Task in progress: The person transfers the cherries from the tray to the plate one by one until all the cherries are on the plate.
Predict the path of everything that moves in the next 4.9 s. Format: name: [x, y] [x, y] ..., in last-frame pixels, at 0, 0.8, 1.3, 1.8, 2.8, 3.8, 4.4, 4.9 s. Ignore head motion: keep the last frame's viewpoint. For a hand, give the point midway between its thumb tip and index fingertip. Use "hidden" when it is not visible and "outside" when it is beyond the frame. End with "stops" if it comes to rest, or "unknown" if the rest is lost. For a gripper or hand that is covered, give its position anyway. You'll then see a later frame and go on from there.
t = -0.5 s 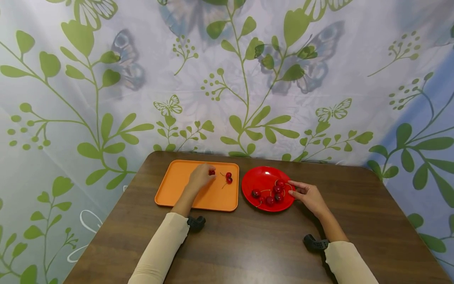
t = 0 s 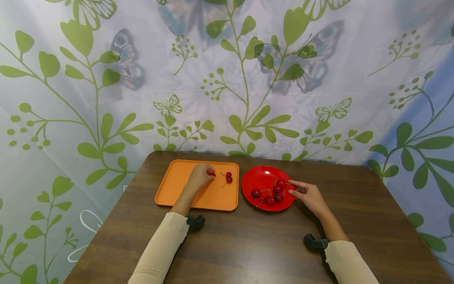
red cherry: [211, 173] [213, 171] [219, 169] [227, 171] [239, 179] [246, 182] [250, 186] [254, 190]
left hand: [218, 175] [220, 172] [225, 170] [233, 172] [244, 182] [252, 185] [255, 188] [260, 192]

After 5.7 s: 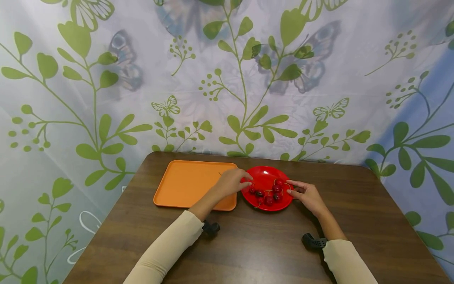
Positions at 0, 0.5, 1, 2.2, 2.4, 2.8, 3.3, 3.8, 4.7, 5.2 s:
red cherry: [227, 174] [227, 174] [227, 174] [226, 174] [226, 174] [225, 172] [232, 170] [240, 169] [256, 172] [259, 173]
left hand: [255, 184] [241, 176] [233, 173] [231, 177] [230, 177] [231, 175] [238, 173] [246, 173] [262, 176] [264, 176]

